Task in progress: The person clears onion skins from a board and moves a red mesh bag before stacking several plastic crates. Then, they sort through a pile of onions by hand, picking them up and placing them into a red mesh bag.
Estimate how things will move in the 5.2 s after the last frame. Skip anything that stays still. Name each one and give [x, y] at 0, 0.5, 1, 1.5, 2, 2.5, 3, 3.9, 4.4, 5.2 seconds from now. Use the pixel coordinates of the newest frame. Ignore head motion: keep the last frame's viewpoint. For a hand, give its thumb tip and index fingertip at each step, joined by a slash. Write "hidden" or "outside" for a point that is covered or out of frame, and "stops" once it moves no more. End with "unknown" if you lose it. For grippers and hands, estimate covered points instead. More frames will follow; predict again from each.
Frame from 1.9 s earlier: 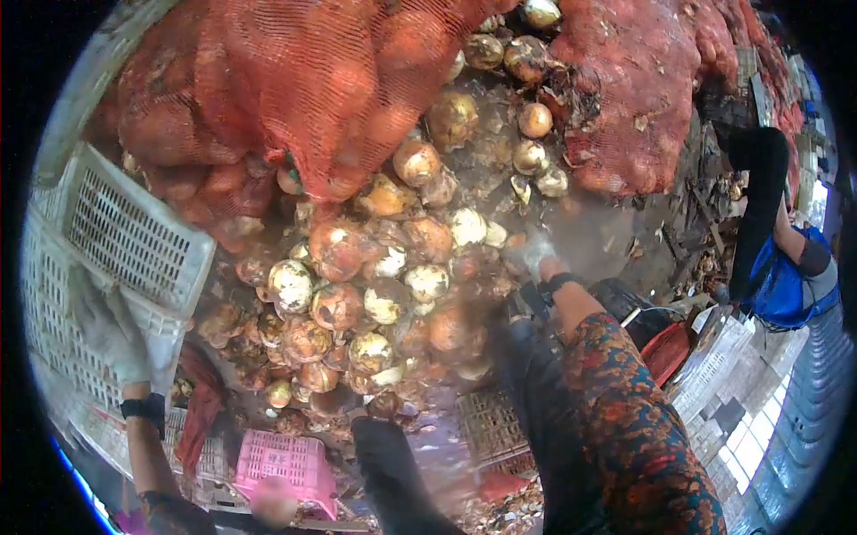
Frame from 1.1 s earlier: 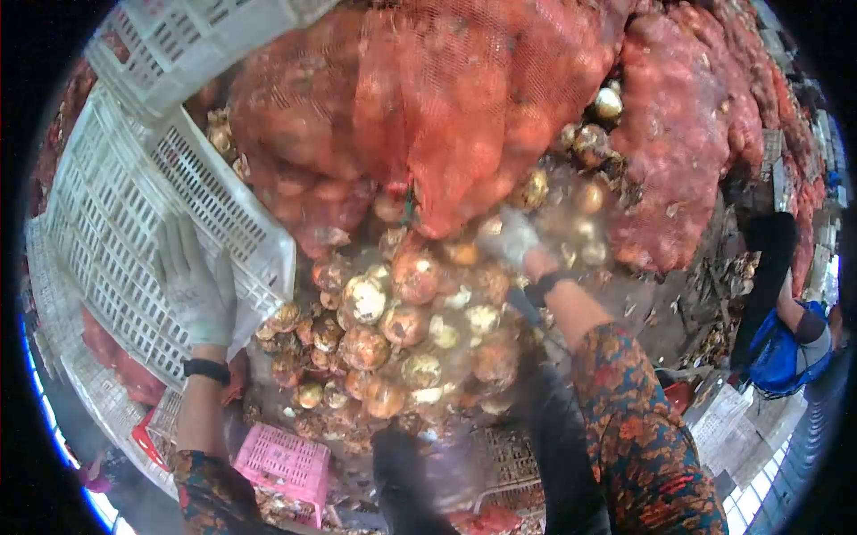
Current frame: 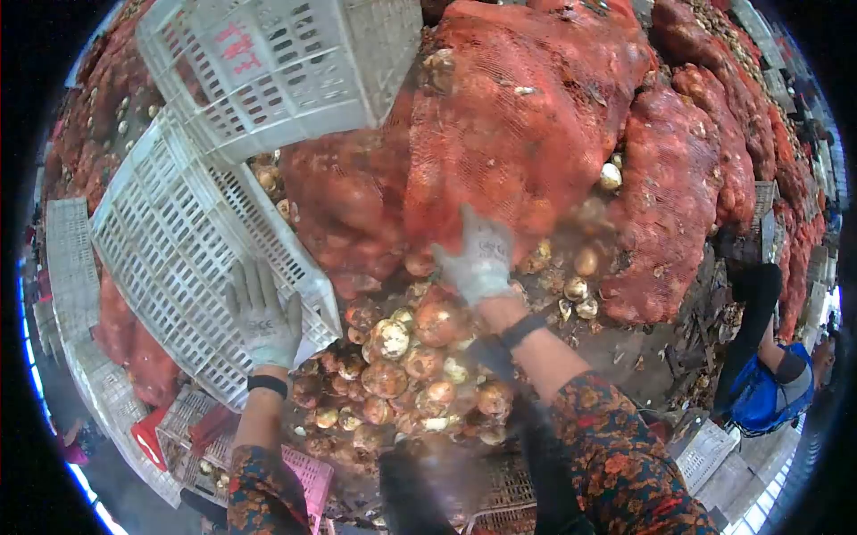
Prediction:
large red mesh bag of onions: [520, 120] [520, 120] [520, 120] [515, 126] [512, 134] [499, 162] [484, 158] [501, 96] stops
left hand: [291, 296]/[258, 260] [289, 297]/[259, 260] [291, 296]/[258, 261] [291, 295]/[259, 260] [293, 291]/[262, 258] [310, 280]/[279, 249] [318, 256]/[282, 224] [465, 450]/[454, 419] [491, 521]/[498, 503] [536, 492]/[529, 473]
right hand: [443, 244]/[468, 218] [502, 253]/[497, 238] [494, 252]/[495, 245] [433, 262]/[446, 260] [485, 263]/[485, 267] [417, 263]/[423, 270] [439, 238]/[441, 246] [618, 445]/[612, 439] [658, 469]/[651, 468] [690, 435]/[679, 435]

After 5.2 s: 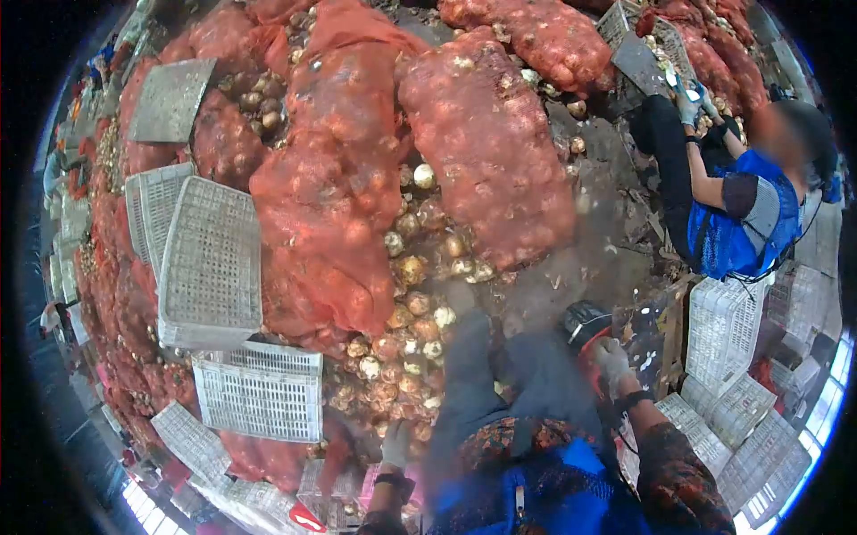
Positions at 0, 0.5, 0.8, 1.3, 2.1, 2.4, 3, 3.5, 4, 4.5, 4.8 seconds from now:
left hand: [411, 431]/[408, 421] [449, 449]/[445, 442] [472, 448]/[467, 440] [439, 439]/[437, 433] [477, 453]/[474, 444] [475, 449]/[471, 440] [487, 449]/[486, 442] [492, 444]/[488, 439] [472, 447]/[466, 437] [475, 448]/[475, 439] [489, 440]/[488, 431]
right hand: [597, 346]/[594, 346] [591, 319]/[592, 316] [609, 312]/[606, 307] [612, 302]/[611, 294] [600, 310]/[595, 299] [594, 304]/[590, 291] [598, 277]/[597, 275] [600, 275]/[600, 273] [530, 229]/[532, 224] [527, 201]/[528, 199] [516, 208]/[516, 207]

